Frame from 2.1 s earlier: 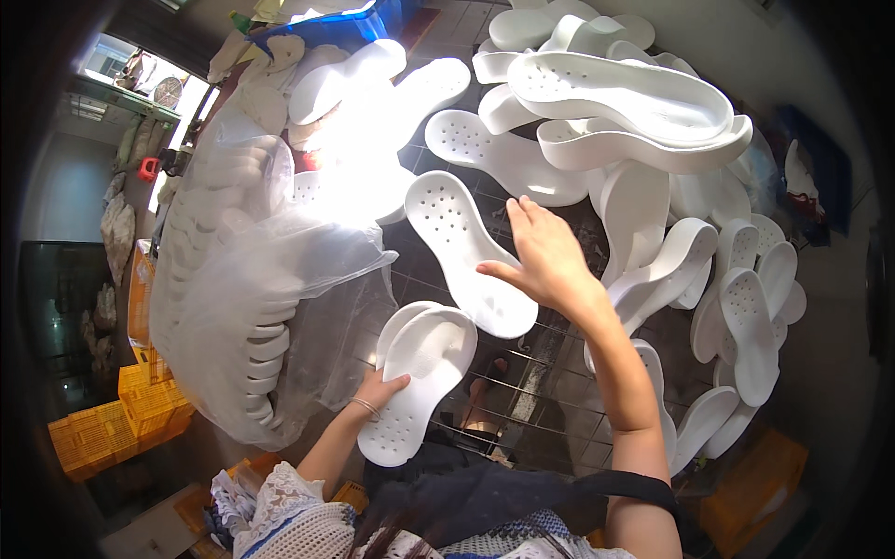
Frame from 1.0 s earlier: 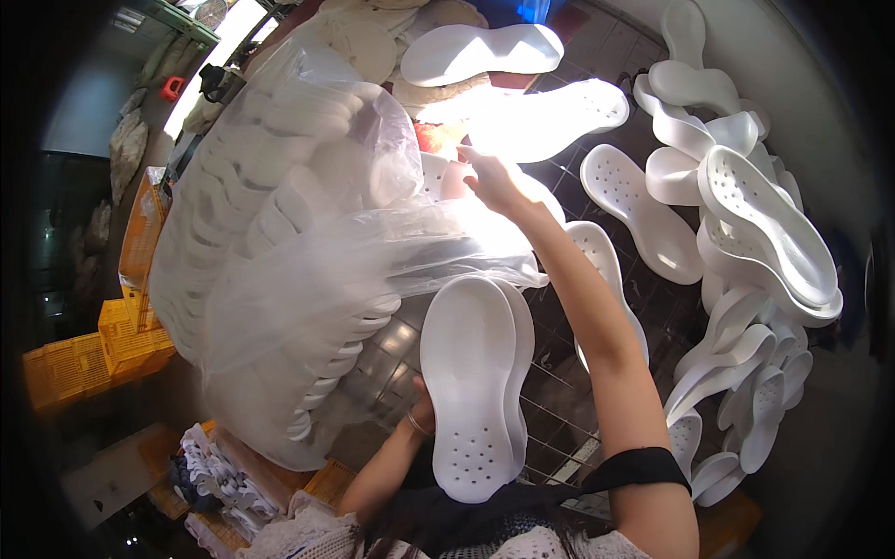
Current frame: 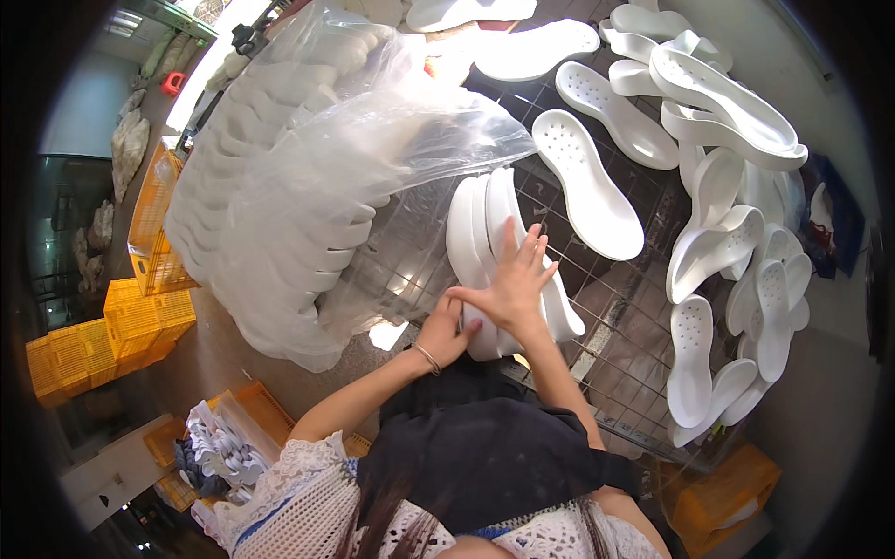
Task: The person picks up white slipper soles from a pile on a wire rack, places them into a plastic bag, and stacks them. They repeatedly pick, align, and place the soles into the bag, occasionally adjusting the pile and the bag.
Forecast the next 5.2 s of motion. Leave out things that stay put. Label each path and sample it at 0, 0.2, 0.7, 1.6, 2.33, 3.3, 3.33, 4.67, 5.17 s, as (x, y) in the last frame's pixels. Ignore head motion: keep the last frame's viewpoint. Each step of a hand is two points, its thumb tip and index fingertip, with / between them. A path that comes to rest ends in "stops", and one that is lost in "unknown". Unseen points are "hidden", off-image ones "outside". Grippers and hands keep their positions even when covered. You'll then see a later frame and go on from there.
clear plastic bag of soles: (315, 182) (315, 182) (308, 150) (323, 139) (345, 133) (356, 161) stops
stack of white soles: (482, 259) (488, 258) (383, 179) (360, 75) hidden hidden hidden hidden hidden
white slipper sole: (587, 184) (587, 184) (587, 184) (587, 184) (587, 184) (560, 293) (559, 294) (567, 257) (570, 248)
white slipper sole: (713, 254) (713, 254) (713, 254) (713, 254) (713, 254) (705, 242) (705, 243) (586, 278) (597, 272)
white slipper sole: (691, 359) (691, 359) (691, 359) (691, 359) (691, 359) (691, 359) (691, 359) (655, 338) (607, 305)
left hand: (479, 323)/(466, 290) (416, 274)/(397, 225) (335, 49)/(357, 40) (506, 178)/(509, 159) (462, 126)/(473, 103) (550, 286)/(549, 281) (553, 285)/(551, 275) (590, 290)/(557, 223) (555, 261)/(546, 253)
right hand: (473, 281)/(522, 220) (474, 288)/(520, 214) (381, 169)/(373, 93) (365, 118)/(367, 59) (583, 119)/(588, 121) (697, 259)/(710, 266) (699, 257)/(705, 259) (643, 359)/(652, 345) (600, 339)/(604, 320)

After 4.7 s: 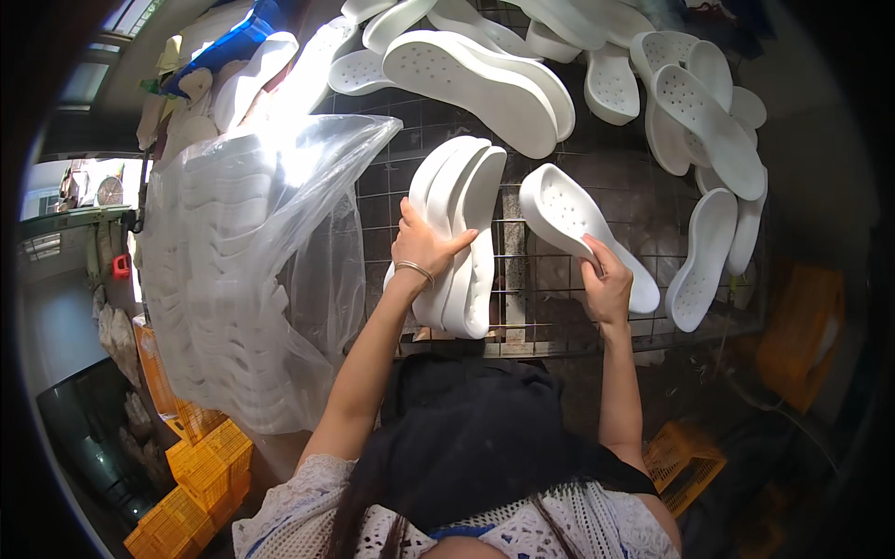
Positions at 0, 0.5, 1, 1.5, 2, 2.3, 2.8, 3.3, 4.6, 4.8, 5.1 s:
clear plastic bag of soles: (249, 266) (249, 266) (249, 266) (229, 282) (181, 337) (175, 335) (242, 276) stops
white slipper sole: (427, 224) (409, 220) (362, 289) (349, 360) (219, 406) hidden hidden hidden hidden hidden hidden
white slipper sole: (450, 231) (435, 224) (375, 279) (322, 351) hidden hidden hidden hidden hidden hidden hidden
white slipper sole: (587, 235) (492, 242) (425, 240) (371, 295) hidden hidden hidden hidden hidden hidden hidden
white slipper sole: (468, 91) (468, 91) (468, 91) (468, 91) (468, 91) (468, 91) (468, 91) (457, 176) (379, 214) (405, 197) (401, 208)
white slipper sole: (517, 73) (517, 73) (517, 73) (517, 73) (517, 73) (517, 73) (517, 73) (493, 73) (413, 185) (394, 263) (395, 277)
white slipper sole: (310, 70) (310, 70) (310, 70) (310, 70) (310, 70) (310, 70) (310, 70) (310, 70) (310, 70) (310, 70) (281, 73)
left hand: (471, 237)/(404, 200) (401, 239)/(405, 234) (374, 318)/(369, 292) (238, 362)/(231, 351) (163, 399)/(154, 382) (147, 385)/(139, 371) (180, 373)/(178, 370) (439, 189)/(433, 152) (355, 235)/(393, 229) (346, 251)/(391, 242) (353, 267)/(395, 256)
right hand: (578, 266)/(578, 246) (499, 279)/(494, 258) (425, 356)/(450, 283) (426, 397)/(387, 308) (227, 416)/(171, 377) (187, 356)/(166, 342) (300, 333)/(281, 321) (484, 114)/(481, 87) (415, 199)/(410, 161) (355, 77)/(337, 64) (313, 48)/(302, 55)

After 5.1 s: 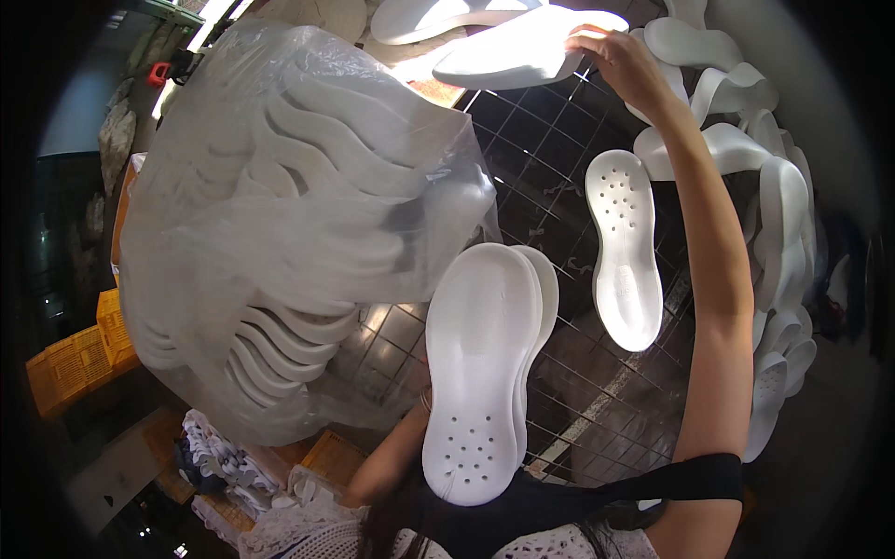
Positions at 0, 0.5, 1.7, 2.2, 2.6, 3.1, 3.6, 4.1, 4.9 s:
clear plastic bag of soles: (287, 224) (287, 224) (208, 243) (281, 218) stops
white slipper sole: (537, 321) (459, 352) hidden hidden hidden hidden hidden hidden hidden
white slipper sole: (478, 370) (518, 369) hidden hidden hidden hidden hidden hidden hidden
white slipper sole: (529, 49) (555, 368) hidden hidden hidden hidden hidden hidden hidden
white slipper sole: (624, 249) (624, 249) (624, 249) (623, 242) (606, 266) (564, 387) (556, 390) (645, 318) (587, 276)
white slipper sole: (441, 14) (441, 14) (441, 14) (441, 14) (470, 4) (611, 139) stops
white slipper sole: (783, 231) (783, 231) (783, 231) (783, 231) (783, 231) (783, 231) (783, 231) (708, 308) (550, 402)
white slipper sole: (762, 405) (762, 405) (762, 405) (762, 405) (762, 405) (762, 405) (756, 406) (706, 400) (706, 400)
white slipper sole: hidden hidden hidden hidden hidden (798, 386) (798, 386) (798, 386) (752, 401)
left hand: (453, 351)/(485, 339) (467, 388)/(449, 335) (155, 364)/(151, 339) (265, 71)/(275, 38) (402, 34)/(399, 1) (540, 187)/(560, 208) (537, 397)/(531, 374) (635, 327)/(623, 306) (558, 320)/(562, 318)
right hand: (590, 63)/(572, 55) (554, 367)/(563, 343) (204, 234)/(191, 193) (588, 257)/(617, 231) (587, 303)/(650, 256) (683, 346)/(717, 325) (709, 415)/(738, 406) (697, 351)/(732, 320) (711, 392)/(724, 386)

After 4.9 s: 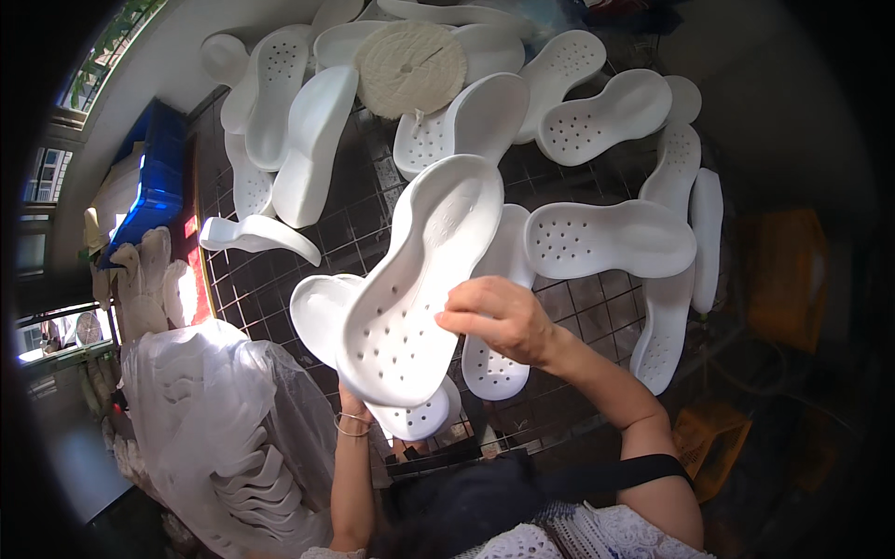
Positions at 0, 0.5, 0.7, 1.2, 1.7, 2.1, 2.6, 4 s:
clear plastic bag of soles: (224, 426) (224, 426) (224, 426) (224, 426) (224, 426) (224, 426) (224, 426) (194, 492)
white slipper sole: (329, 319) (305, 375) (320, 401) (411, 444) (422, 440) (302, 438) (303, 465) hidden
white slipper sole: (399, 412) (348, 395) (329, 388) (362, 407) (396, 423) (361, 439) (322, 454) hidden
white slipper sole: (420, 279) (345, 396) (337, 395) (348, 402) (340, 425) (314, 453) (313, 477) hidden
white slipper sole: (604, 116) (600, 124) (420, 355) stops
white slipper sole: (663, 328) (663, 328) (663, 328) (663, 328) (663, 316) (391, 413) (361, 427) hidden
left hand: (344, 360)/(376, 343) (315, 413)/(354, 384) (326, 405)/(309, 384) (350, 400)/(350, 380) (345, 421)/(365, 405) (300, 440)/(299, 421) (297, 463)/(305, 440) (152, 483)/(138, 467)
right hand: (475, 283)/(463, 270) (601, 161)/(590, 157) (465, 375)/(453, 352) (484, 411)/(479, 381) (640, 328)/(658, 323) (415, 446)/(414, 438) (374, 426)/(355, 416) (180, 452)/(163, 422)

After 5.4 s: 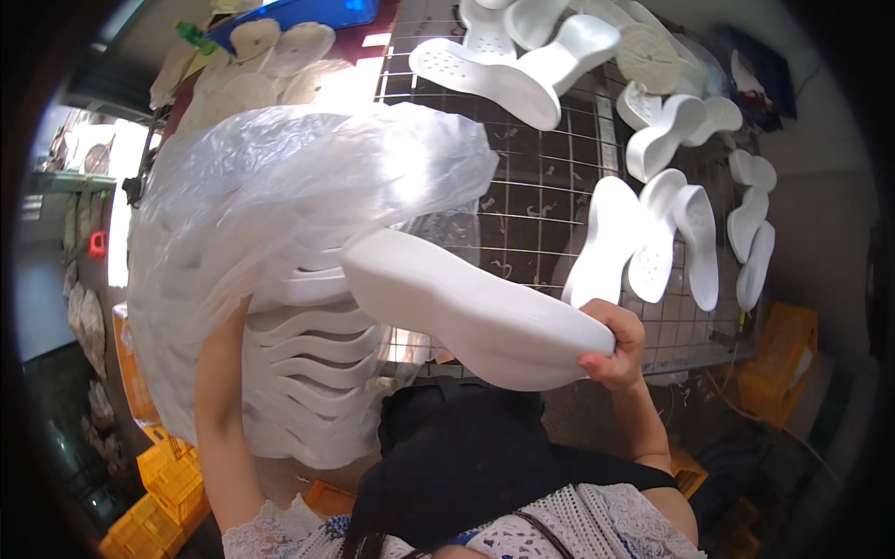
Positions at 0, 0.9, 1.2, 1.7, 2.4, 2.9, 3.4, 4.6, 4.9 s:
clear plastic bag of soles: (287, 259) (282, 269) (282, 269) (282, 269) (243, 291) (212, 266) (228, 264) (288, 274) (288, 274)
white slipper sole: (654, 235) (579, 282) (573, 274) (614, 246) hidden hidden hidden hidden hidden
white slipper sole: (698, 245) (689, 255) (658, 257) (624, 233) hidden hidden hidden hidden hidden
white slipper sole: (603, 240) (541, 235) (532, 226) (583, 257) hidden hidden hidden hidden hidden
white slipper sole: (475, 310) (483, 243) (483, 243) (483, 243) (483, 243) hidden hidden (550, 179) (601, 234)
white slipper sole: (664, 136) (664, 136) (664, 136) (664, 136) (664, 136) (664, 136) (664, 136) (640, 224) (665, 260)
white slipper sole: (716, 117) (716, 117) (716, 117) (716, 117) (716, 117) (716, 117) (716, 117) (716, 117) (696, 121)
left hand: (281, 285)/(268, 283) (541, 276)/(545, 270) (549, 265)/(542, 265) (574, 326)/(559, 270) (258, 89)/(272, 87) (375, 118)/(418, 88) (324, 193)/(337, 105) (556, 189)/(542, 187) (606, 242)/(592, 240)
right hand: (555, 368)/(567, 340) (662, 277)/(673, 257) (679, 277)/(676, 260) (582, 281)/(641, 239) (271, 204)/(252, 160) (230, 175)/(224, 149) (206, 192)/(201, 168) (643, 213)/(645, 198) (683, 137)/(703, 147)

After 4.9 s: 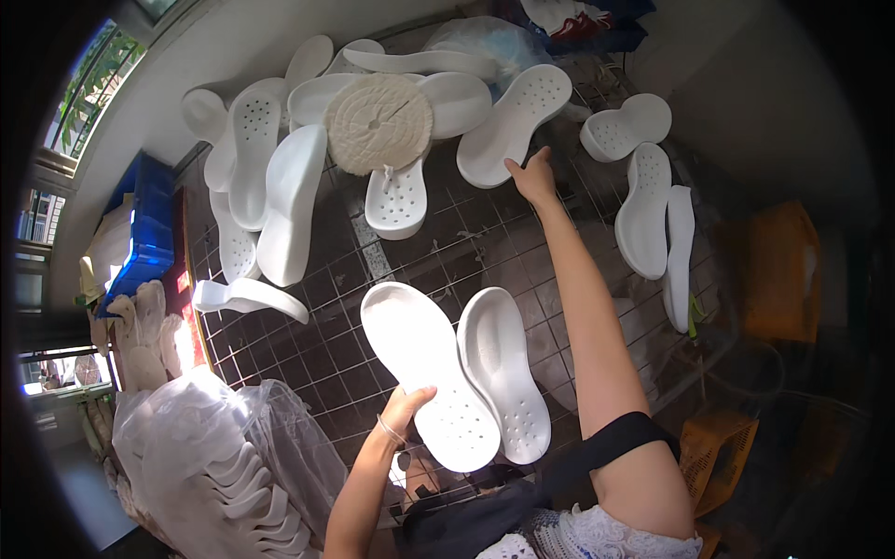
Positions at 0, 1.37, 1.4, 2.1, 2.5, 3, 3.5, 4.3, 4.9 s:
clear plastic bag of soles: (217, 461) (217, 461) (217, 461) (217, 461) (217, 461) outside outside (202, 453) (202, 453)
white slipper sole: (252, 298) (252, 298) (252, 298) (252, 298) (252, 298) (252, 298) (252, 298) (295, 190) (281, 303)
white slipper sole: (428, 375) (371, 397) (361, 409) (327, 469) (367, 483) outside hidden hidden hidden
white slipper sole: (503, 373) (503, 373) (503, 373) (503, 373) (503, 373) (503, 373) (503, 373) (527, 369) (335, 363)
white slipper sole: (512, 126) (416, 424) (406, 429) (351, 477) (368, 494) outside hidden hidden hidden
white slipper sole: (643, 210) (517, 303) (489, 374) (387, 456) (393, 475) outside hidden hidden hidden
white slipper sole: (678, 257) (479, 328) (448, 434) (405, 461) (399, 470) outside hidden hidden hidden
left hand: (432, 387)/(433, 374) (364, 437)/(397, 422) (352, 441)/(386, 421) (296, 497)/(318, 469) (385, 507)/(371, 486) outside outside (281, 196)/(241, 182) (298, 363)/(310, 348)
right hand: (506, 159)/(543, 147) (567, 325)/(557, 310) (534, 361)/(519, 349) (428, 466)/(406, 450) (430, 525)/(427, 489) outside (318, 470)/(283, 454) (536, 362)/(558, 346) (400, 186)/(426, 175)

